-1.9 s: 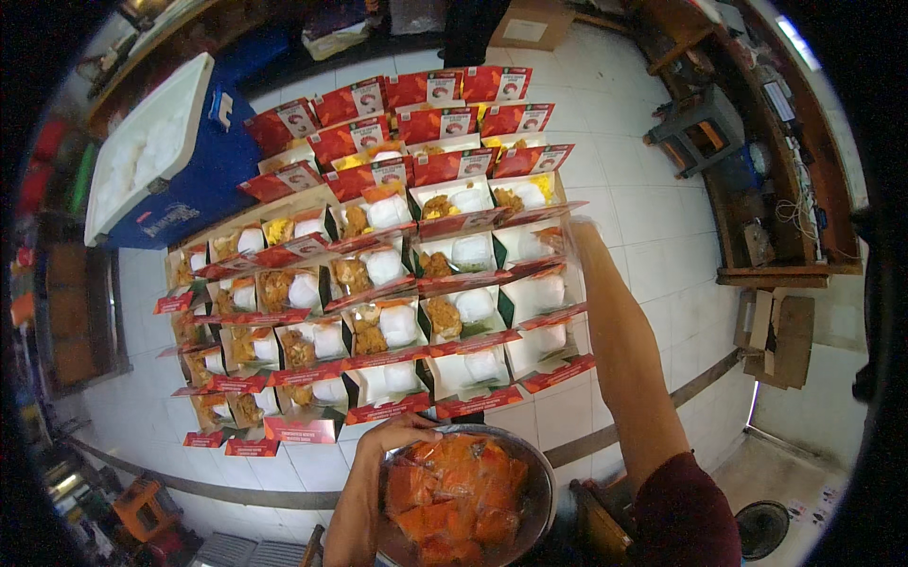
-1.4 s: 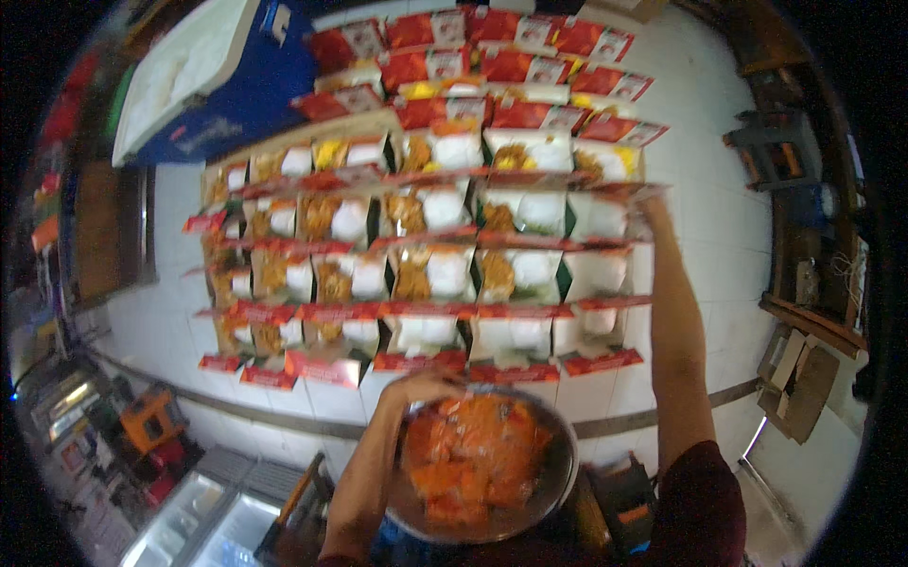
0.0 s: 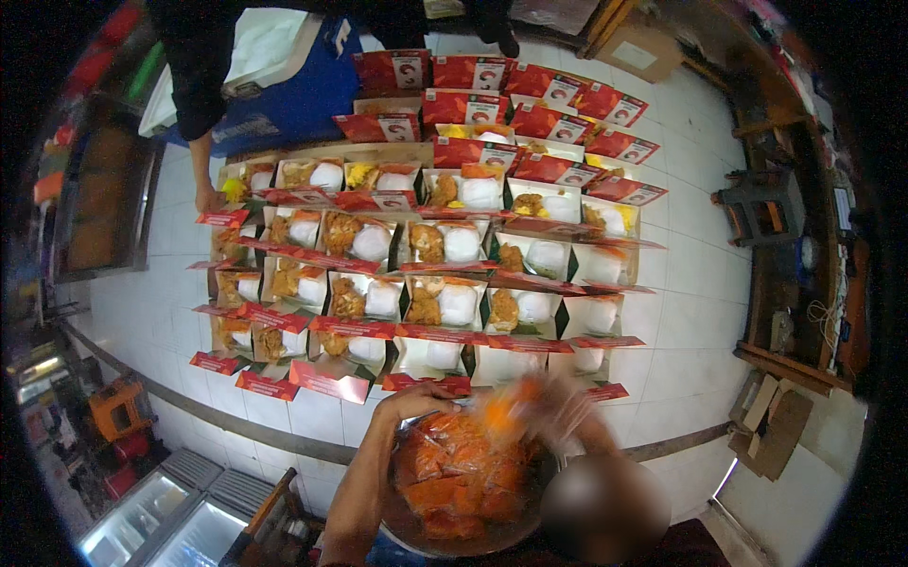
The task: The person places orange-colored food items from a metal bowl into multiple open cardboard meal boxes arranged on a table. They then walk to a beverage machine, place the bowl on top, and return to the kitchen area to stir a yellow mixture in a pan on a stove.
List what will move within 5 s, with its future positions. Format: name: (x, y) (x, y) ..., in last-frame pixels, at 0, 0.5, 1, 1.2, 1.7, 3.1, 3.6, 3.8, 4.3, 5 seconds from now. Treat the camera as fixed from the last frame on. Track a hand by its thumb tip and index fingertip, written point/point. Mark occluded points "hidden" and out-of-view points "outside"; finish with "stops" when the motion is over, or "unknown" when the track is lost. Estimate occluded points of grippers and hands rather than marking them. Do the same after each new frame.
metal bowl of orange sauce packets: (468, 479) (469, 476) (476, 478) (477, 479) (481, 481) (463, 494) (509, 474) (521, 469) (531, 470) (506, 486)
orange sauce packet: (504, 410) (549, 248) (547, 251) (548, 244) (545, 241) (547, 241) (547, 241) (547, 241) (547, 241) hidden
orange sauce packet: hidden hidden hidden hidden hidden (489, 467) (630, 213) (609, 217) (596, 212) hidden
left hand: (459, 412)/(449, 401) (457, 416)/(447, 406) (465, 414)/(455, 407) (467, 415)/(456, 408) (467, 418)/(458, 414) (464, 439)/(461, 433) (499, 428)/(486, 423) (503, 426)/(486, 420) (509, 421)/(497, 419) (499, 425)/(492, 425)
right hand: (508, 409)/(509, 394) (543, 242)/(543, 244) (559, 245)/(556, 250) (557, 242)/(554, 245) (545, 248)/(548, 238) (507, 468)/(502, 453) (630, 212)/(634, 214) (605, 209)/(611, 213) (597, 210)/(608, 210) (456, 477)/(454, 467)

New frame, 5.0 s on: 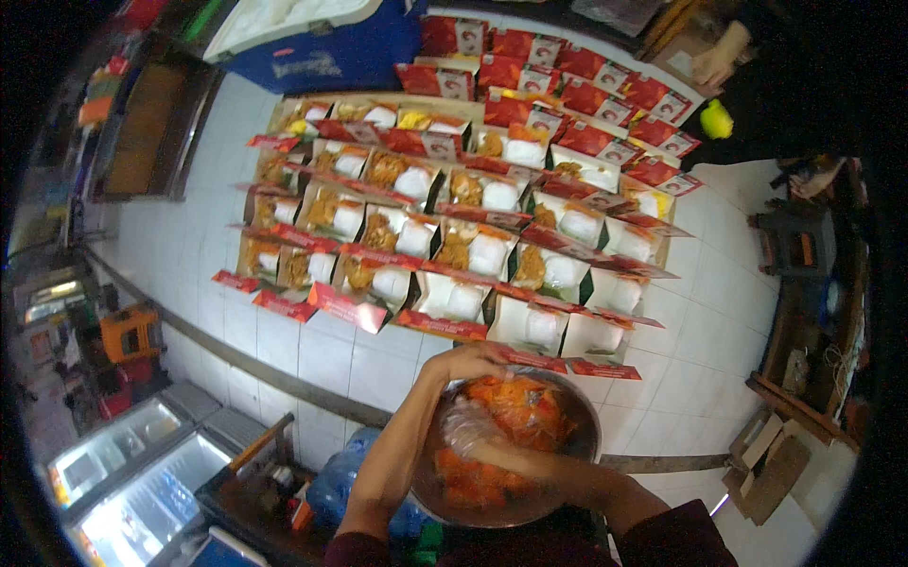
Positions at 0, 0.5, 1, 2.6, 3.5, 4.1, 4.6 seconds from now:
metal bowl of orange sauce packets: (504, 445) (498, 450) (508, 438) (485, 439) (559, 452) (652, 416) (676, 423)
orange sauce packet: hidden (467, 441) (577, 158) hidden hidden (589, 164) (589, 164)
orange sauce packet: hidden hidden hidden hidden (717, 316) (681, 145) hidden
left hand: (509, 377)/(501, 379) (498, 381)/(496, 380) (501, 371)/(494, 365) (471, 367)/(471, 367) (562, 396)/(552, 389) (637, 409)/(631, 403) (666, 393)/(653, 386)
right hand: (454, 431)/(454, 420) (482, 432)/(475, 420) (592, 160)/(595, 156) (449, 446)/(436, 448) (725, 323)/(722, 320) (680, 146)/(679, 147) (694, 160)/(694, 164)

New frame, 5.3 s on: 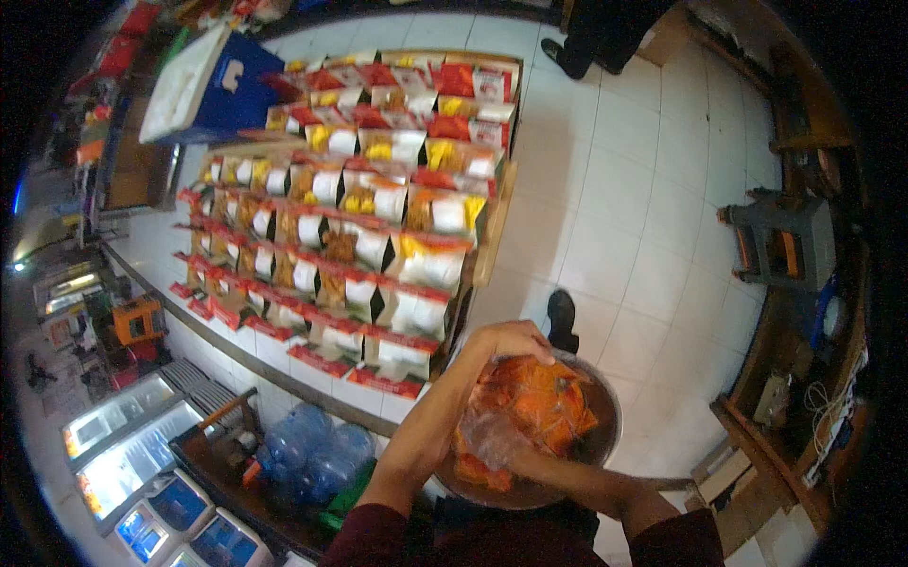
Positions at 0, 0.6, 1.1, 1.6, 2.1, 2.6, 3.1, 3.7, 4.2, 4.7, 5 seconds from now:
metal bowl of orange sauce packets: (525, 428) (569, 347) (584, 303) (615, 268) (681, 326) (732, 308) (769, 256) (736, 177) (704, 121) (641, 16) outside
orange sauce packet: hidden (631, 148) (497, 108) (485, 106) (485, 106) hidden hidden hidden hidden hidden hidden
orange sauce packet: hidden hidden hidden hidden hidden hidden hidden (575, 38) (501, 86) hidden hidden
left hand: (549, 365)/(546, 356) (570, 265)/(564, 266) (543, 241)/(546, 242) (554, 224)/(558, 223) (636, 269)/(633, 269) (716, 236)/(706, 240) (751, 194)/(738, 201) (702, 118)/(695, 129) (653, 73)/(651, 80) outside outside
right hand: (485, 446)/(484, 426) (625, 155)/(614, 146) (496, 111)/(499, 109) (500, 105)/(504, 104) (670, 301)/(669, 296) (725, 296)/(716, 288) (778, 241)/(768, 237) (577, 36)/(575, 35) (484, 83)/(490, 81) (614, 5)/(610, 15) (590, 7)/(590, 8)

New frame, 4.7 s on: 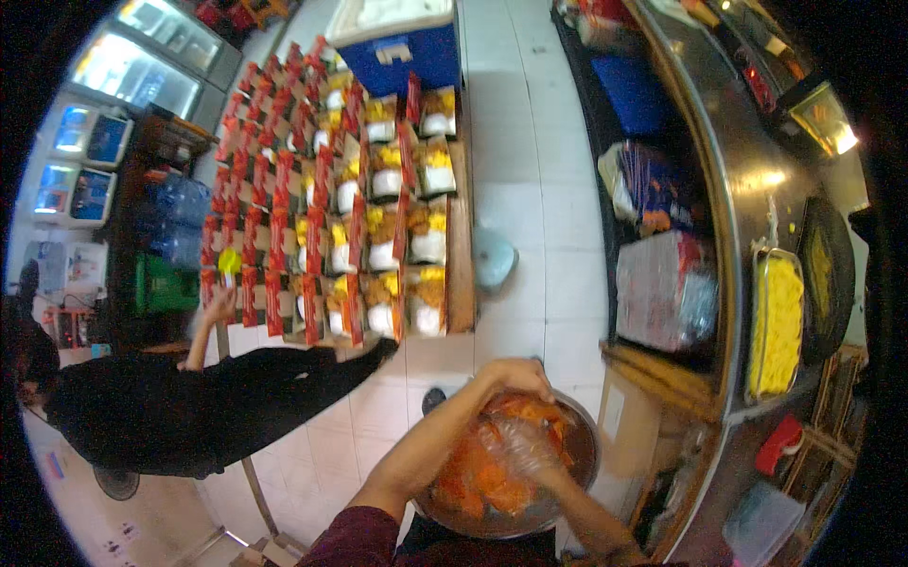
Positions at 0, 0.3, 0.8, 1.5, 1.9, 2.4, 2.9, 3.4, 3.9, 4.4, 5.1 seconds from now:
metal bowl of orange sauce packets: (508, 462) (563, 433) (579, 291) (511, 136) (512, 125) (490, 100) (480, 89) (503, 115) hidden hidden (499, 97)
orange sauce packet: hidden hidden (571, 253) (389, 76) (286, 115) (322, 189) stops
left hand: (547, 405)/(543, 402) (605, 365)/(595, 361) (586, 206)/(576, 212) (454, 110)/(460, 123) (449, 144)/(456, 156) (461, 145)/(472, 150) (459, 134)/(464, 141) (483, 164)/(496, 171) (430, 168)/(450, 179) (422, 155)/(448, 168) (449, 157)/(478, 173)
right hand: (496, 440)/(501, 431) (538, 404)/(545, 402) (585, 268)/(591, 262) (394, 70)/(393, 68) (297, 108)/(303, 103) (333, 185)/(328, 188) (323, 188)/(321, 186) (425, 103)/(441, 104) (296, 137)/(304, 137) (289, 151)/(295, 150) (407, 73)/(423, 74)

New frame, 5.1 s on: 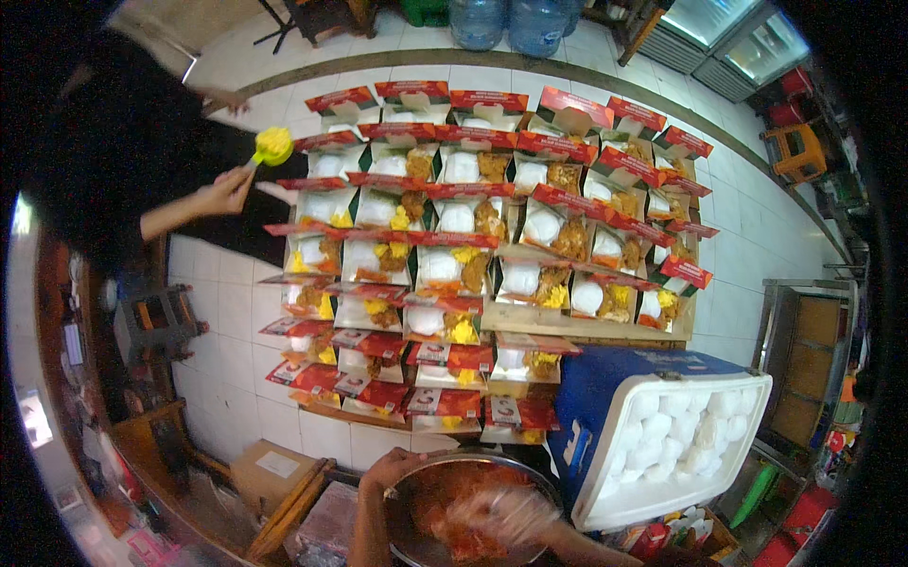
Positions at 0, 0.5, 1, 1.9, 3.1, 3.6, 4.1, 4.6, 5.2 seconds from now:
metal bowl of orange sauce packets: (472, 516) (452, 532) (442, 542) (453, 537) stops
orange sauce packet: (475, 507) (523, 359) (524, 361) (511, 373) stops
left hand: (424, 458)/(415, 466) (415, 480)/(416, 488) (408, 492)/(411, 496) (415, 481)/(417, 489) (416, 486)/(418, 494) (417, 485)/(415, 495) (415, 477)/(414, 488) stops
right hand: (463, 511)/(468, 512) (537, 360)/(542, 355) (541, 364)/(545, 363) (432, 545)/(432, 541) (440, 385)/(439, 377) (422, 385)/(431, 376) (438, 535)/(438, 527) (445, 559)/(440, 547) (446, 506)/(447, 493)

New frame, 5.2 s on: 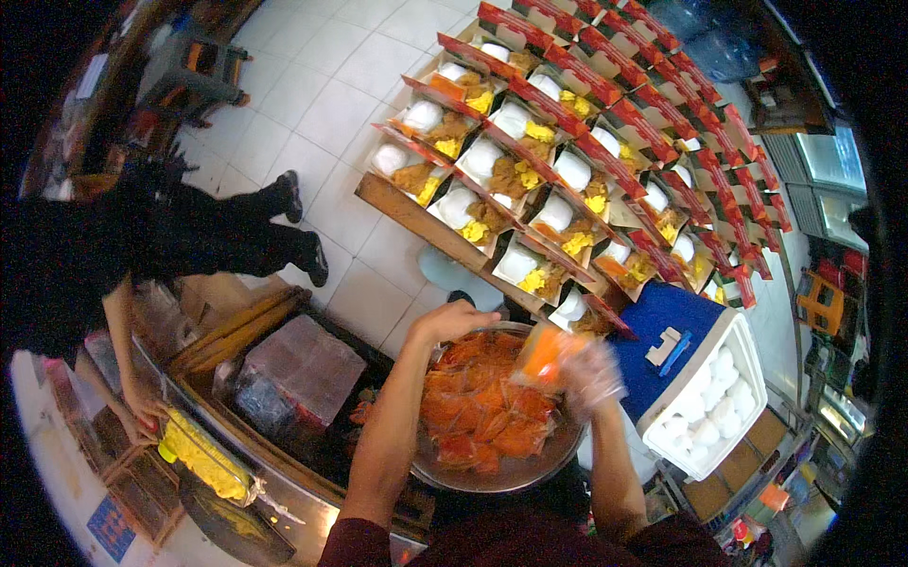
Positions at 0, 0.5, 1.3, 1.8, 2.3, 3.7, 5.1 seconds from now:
metal bowl of orange sauce packets: (497, 408) (497, 413) (487, 410) (490, 403) (484, 402) stops
orange sauce packet: (549, 354) (519, 279) (508, 279) stops
orange sauce packet: hidden hidden hidden hidden (501, 289) (462, 214) (448, 216)
left hand: (499, 319)/(472, 335) (491, 326)/(469, 345) (485, 321)/(469, 335) (481, 314)/(462, 333) (469, 316)/(449, 335) (455, 329)/(449, 345) (458, 318)/(441, 341)
right hand: (557, 355)/(550, 343) (526, 284)/(530, 284) (475, 358)/(486, 360) (427, 412)/(431, 409) (494, 296)/(504, 281) (474, 219)/(476, 218) (453, 404)/(454, 395)

